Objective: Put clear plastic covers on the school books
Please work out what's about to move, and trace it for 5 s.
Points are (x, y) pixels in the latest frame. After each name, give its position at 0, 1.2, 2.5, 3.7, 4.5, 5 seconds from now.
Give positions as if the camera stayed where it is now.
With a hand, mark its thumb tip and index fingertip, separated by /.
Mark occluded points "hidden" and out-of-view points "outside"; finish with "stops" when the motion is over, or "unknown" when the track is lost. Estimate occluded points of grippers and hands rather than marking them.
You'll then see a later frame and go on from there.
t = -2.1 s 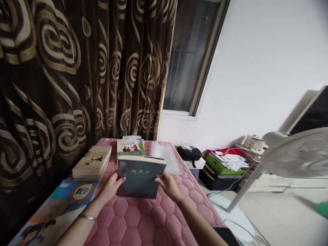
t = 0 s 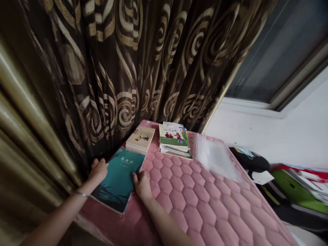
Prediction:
teal book: (119, 177) (118, 174) (121, 168) stops
clear plastic book cover: hidden hidden hidden (213, 189) (206, 184) (201, 188)
left hand: (105, 163)/(105, 164) (103, 164)/(104, 164) (168, 177)/(170, 172) (172, 180)/(171, 171) (168, 172)/(163, 177) unknown
right hand: (134, 173)/(136, 176) (135, 183)/(136, 178) unknown

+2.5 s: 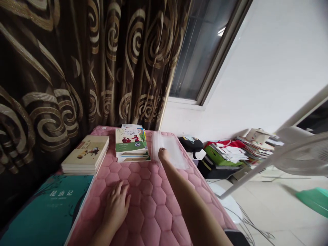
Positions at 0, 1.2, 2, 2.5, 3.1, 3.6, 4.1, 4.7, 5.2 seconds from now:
clear plastic book cover: hidden (153, 207) (142, 211) (147, 207) (145, 217) (147, 213) (153, 227) stops
cream and green book with red figures: (130, 139) (130, 139) (130, 139) (130, 139) (130, 139) (130, 139) (130, 140) (130, 151) (129, 185)
left hand: (126, 194)/(128, 187) (130, 197)/(129, 185) (123, 191)/(118, 199) unknown

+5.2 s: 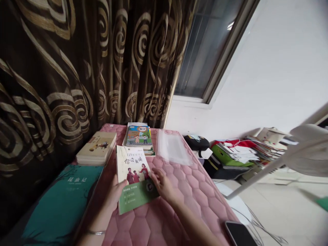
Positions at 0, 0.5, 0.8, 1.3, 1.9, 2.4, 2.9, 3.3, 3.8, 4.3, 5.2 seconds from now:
clear plastic book cover: (156, 205) (156, 205) (156, 205) (156, 205) (156, 205) (156, 205) (156, 205) (156, 205) (156, 205) (151, 208) (144, 172)
cream and green book with red figures: (135, 177) (172, 189) (186, 191) (181, 194) (176, 197) (176, 196) (177, 197) (176, 198) (176, 198) (177, 198) hidden
left hand: (130, 177)/(126, 169) (149, 191)/(152, 185) (152, 213)/(155, 196) (150, 214)/(154, 196) (158, 234)/(159, 203) (158, 233)/(160, 204) (158, 236)/(160, 205) (158, 237)/(160, 206) (163, 235)/(162, 206) (115, 190)/(112, 187) (132, 146)/(134, 148)
right hand: (150, 175)/(148, 171) (181, 176)/(176, 175) (194, 181)/(190, 185) unknown

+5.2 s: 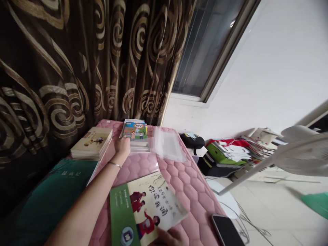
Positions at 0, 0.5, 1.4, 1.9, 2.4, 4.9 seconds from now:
clear plastic book cover: (137, 167) (142, 165) (138, 167) (138, 167) (138, 167) (141, 156)
cream and green book with red figures: hidden hidden (137, 201) (137, 202) (137, 202) (138, 192)
left hand: (127, 142)/(129, 144) (137, 142)/(139, 142) outside/(140, 211) (121, 239)/(140, 211) (124, 233)/(136, 212) (123, 155)/(120, 157)

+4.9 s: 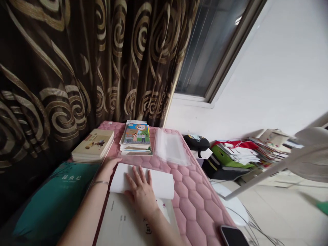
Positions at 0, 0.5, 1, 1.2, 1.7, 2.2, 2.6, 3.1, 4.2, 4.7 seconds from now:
left hand: (125, 158)/(121, 160) (119, 163)/(120, 162) unknown
right hand: (128, 191)/(126, 173) (127, 194)/(124, 177) (126, 194)/(123, 178) (126, 195)/(123, 179) (129, 191)/(125, 177) (131, 193)/(128, 178) (131, 195)/(127, 180) (131, 193)/(128, 179) (163, 171)/(166, 170) (164, 171)/(168, 173)

